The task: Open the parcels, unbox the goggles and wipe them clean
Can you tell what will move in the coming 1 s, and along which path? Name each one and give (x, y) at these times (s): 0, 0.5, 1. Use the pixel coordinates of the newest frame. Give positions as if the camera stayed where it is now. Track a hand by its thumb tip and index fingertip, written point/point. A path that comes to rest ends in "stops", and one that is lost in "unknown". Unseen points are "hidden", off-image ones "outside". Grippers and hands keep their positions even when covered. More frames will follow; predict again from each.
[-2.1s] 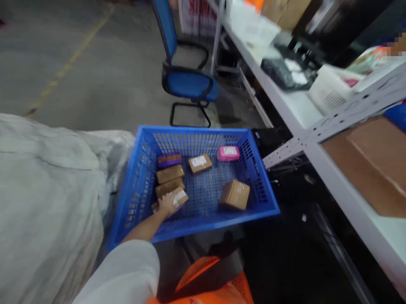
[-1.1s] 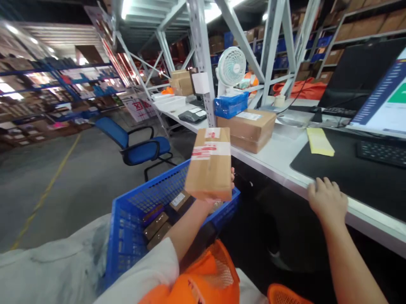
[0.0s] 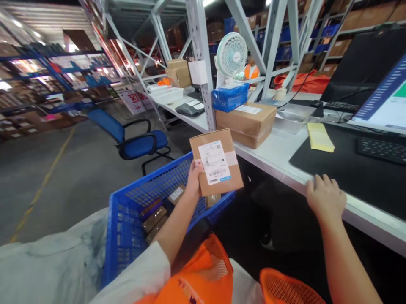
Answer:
cardboard parcel with red-and-white tape: (216, 162) (263, 91) (273, 102)
left hand: (203, 163)/(202, 158) (254, 81)/(256, 91) (286, 115)/(278, 92)
right hand: (310, 180)/(317, 174) (327, 179)/(331, 173) (330, 174)/(333, 168)

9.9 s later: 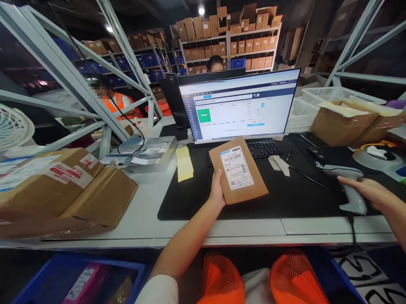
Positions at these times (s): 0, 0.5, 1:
small cardboard parcel with white shipping label: hidden (241, 172) (247, 164)

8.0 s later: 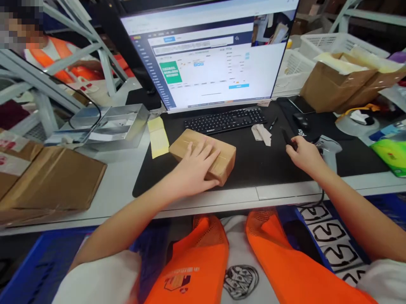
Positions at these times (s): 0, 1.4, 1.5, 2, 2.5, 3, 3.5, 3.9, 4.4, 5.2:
small cardboard parcel with white shipping label: (204, 155) (200, 155) (194, 163) (166, 172) (196, 162) (192, 161) (194, 166) (210, 166) (214, 157) (211, 157)
thin black utility knife: (289, 140) (243, 132) (241, 137) (194, 170) (227, 188) (214, 182) (237, 167) (234, 154) (196, 159) (276, 144)
left hand: (218, 179)/(221, 151) (215, 170)/(214, 156) (189, 176)/(187, 161) (113, 183)/(130, 170) (191, 190)/(190, 162) (209, 182)/(199, 161) (179, 173)/(168, 150) (193, 176)/(173, 156) (208, 175)/(212, 166) (207, 175)/(210, 168)
right hand: (286, 146)/(287, 141) (247, 138)/(245, 139) (236, 138)/(235, 142) (201, 157)/(201, 164) (238, 191)/(233, 185) (230, 184)/(227, 178) (247, 169)/(245, 169) (244, 140)/(236, 154) (225, 161)/(219, 154) (286, 149)/(289, 144)

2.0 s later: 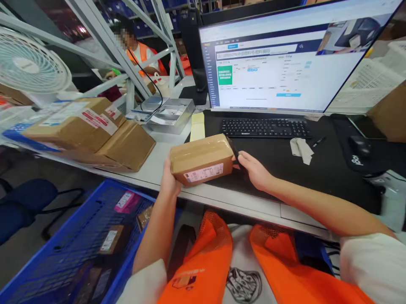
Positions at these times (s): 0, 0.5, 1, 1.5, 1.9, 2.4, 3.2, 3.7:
small cardboard parcel with white shipping label: (202, 160) (232, 158) (228, 156) (227, 161) (242, 165) (248, 158) (246, 157) (251, 162)
thin black utility knife: (237, 162) (260, 188) (249, 178) (274, 172) (279, 158) (242, 153) (321, 163) hidden
left hand: (165, 156)/(177, 150) (223, 181)/(225, 157) (237, 180)/(235, 158) (214, 163)/(210, 141) (224, 170)/(212, 148) (238, 173)/(244, 166) (238, 172)/(242, 167) (246, 155)/(261, 144)
right hand: (239, 154)/(234, 161) (265, 197)/(259, 191) (258, 188)/(255, 182) (279, 180)/(276, 179) (285, 150)/(271, 161) (260, 165)/(254, 157) (332, 173)/(337, 168) (275, 160)/(281, 144)

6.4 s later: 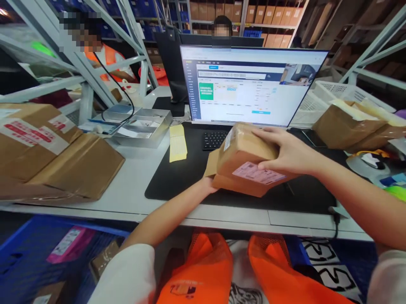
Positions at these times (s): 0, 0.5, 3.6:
small cardboard parcel with white shipping label: (251, 160) (250, 149) hidden
left hand: (227, 153)/(237, 151) (219, 161)/(230, 162) (212, 152)/(217, 153)
right hand: (259, 167)/(254, 129) (250, 160)/(242, 123) unknown

